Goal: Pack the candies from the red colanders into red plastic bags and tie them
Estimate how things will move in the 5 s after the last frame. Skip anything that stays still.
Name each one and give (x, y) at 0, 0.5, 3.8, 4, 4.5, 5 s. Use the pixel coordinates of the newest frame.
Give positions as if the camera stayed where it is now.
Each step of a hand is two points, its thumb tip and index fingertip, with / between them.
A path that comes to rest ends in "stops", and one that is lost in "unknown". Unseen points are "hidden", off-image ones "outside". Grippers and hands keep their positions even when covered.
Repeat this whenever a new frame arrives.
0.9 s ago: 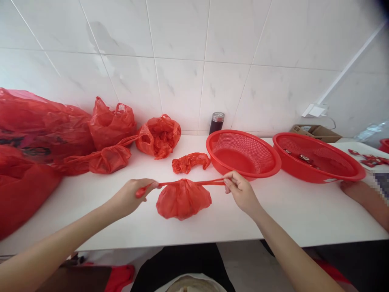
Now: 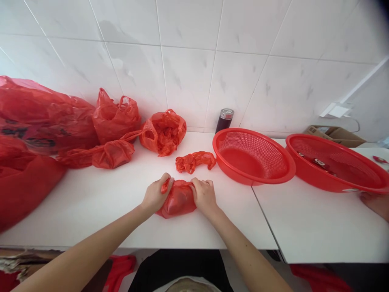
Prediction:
red plastic bag: (178, 199) (181, 202) (119, 171) stops
red plastic bag: (196, 161) (196, 161) (196, 161) (196, 161) (236, 222) (230, 209)
red colander: (337, 164) (337, 164) (233, 167) (240, 163) (237, 161) (237, 161)
left hand: (171, 179)/(169, 187) (163, 198)/(171, 194) (197, 160)/(198, 159) (191, 164)/(192, 163) (219, 206)/(226, 205) (177, 185)/(177, 181)
right hand: (194, 185)/(191, 188) (197, 199)/(195, 196) (263, 199)/(258, 193) (271, 202)/(271, 187) (290, 226)/(291, 241) (269, 194)/(262, 198)

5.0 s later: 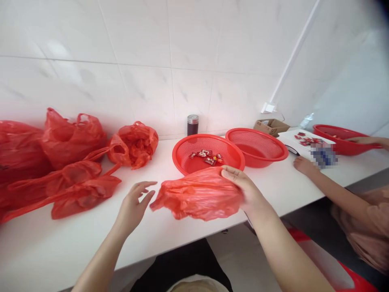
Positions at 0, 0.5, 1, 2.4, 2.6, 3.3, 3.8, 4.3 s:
red plastic bag: (199, 195) (153, 205) (149, 210) hidden hidden (176, 204) (185, 201) (185, 196)
handful of wrapped candies: hidden hidden hidden (194, 160) (193, 159) (186, 180) (177, 208) (177, 208)
handful of wrapped candies: hidden hidden hidden (208, 160) (208, 160) (208, 160) (206, 162) (188, 159)
left hand: (153, 191)/(154, 188) (151, 205)/(149, 193) (101, 218)/(100, 213) unknown
right hand: (219, 174)/(218, 179) (161, 193)/(151, 204) (188, 207)/(181, 190) (196, 154)/(198, 152) (190, 158)/(192, 155) (177, 201)/(173, 200) (204, 166)/(205, 160) (187, 167)/(187, 164)

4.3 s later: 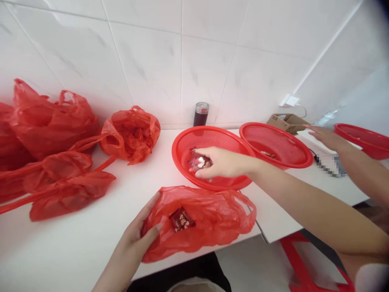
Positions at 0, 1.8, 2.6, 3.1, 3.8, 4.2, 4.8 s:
red plastic bag: (198, 221) (195, 219) (179, 239) outside (175, 281) (166, 271) (178, 259)
handful of wrapped candies: (199, 163) (192, 208) hidden hidden hidden hidden hidden
left hand: (162, 219)/(158, 194) (156, 216)/(151, 194) (121, 243)/(120, 245) unknown
right hand: (198, 175)/(197, 170) (204, 172)/(200, 170) (229, 210)/(225, 188) (266, 153)/(257, 145) (175, 183)/(167, 175) (197, 201)/(178, 191) (183, 203)/(185, 211)

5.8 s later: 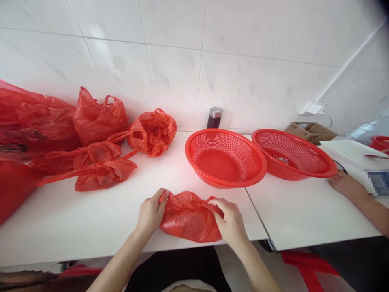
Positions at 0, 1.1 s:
red plastic bag: (190, 217) (193, 201)
left hand: (168, 194)/(169, 202) (176, 181)/(173, 185)
right hand: (214, 210)/(206, 206) (216, 195)/(212, 194)

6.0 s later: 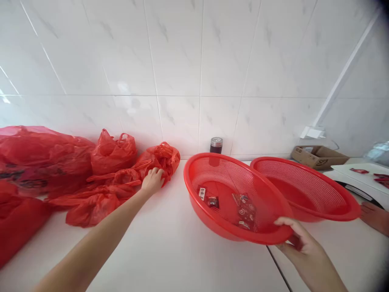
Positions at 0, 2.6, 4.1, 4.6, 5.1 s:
red plastic bag: hidden (199, 242) hidden (184, 246) (183, 240)
red colander: (237, 199) (230, 183) stops
handful of wrapped candies: (208, 199) (213, 180) (200, 246) hidden hidden
handful of wrapped candies: (246, 209) (246, 209) (249, 203) (190, 226) (188, 247)
left hand: (167, 181)/(165, 174) (162, 224)/(162, 226) unknown
right hand: (273, 233)/(273, 222) (212, 182)/(208, 181) (246, 211)/(240, 200) (183, 223)/(184, 216) (225, 213)/(224, 197)

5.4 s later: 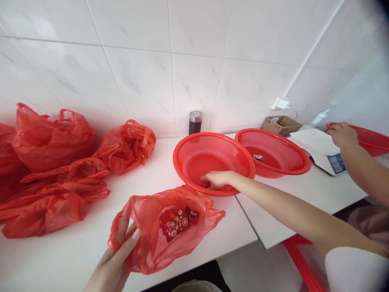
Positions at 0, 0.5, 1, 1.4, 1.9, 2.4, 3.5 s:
red plastic bag: (165, 227) (168, 229) (159, 227) (156, 233) (139, 245) (101, 270) (142, 244)
handful of wrapped candies: (208, 184) (211, 181) (168, 210) (157, 219) hidden hidden hidden
left hand: (137, 223)/(126, 214) (141, 225)/(127, 213) (139, 218)/(134, 200) (107, 244)/(108, 248) unknown
right hand: (211, 192)/(207, 188) (216, 189)/(210, 184) (171, 213)/(163, 201) (199, 223)/(192, 199) (199, 209)/(195, 185) (183, 189)/(192, 179) (189, 184)/(176, 181)

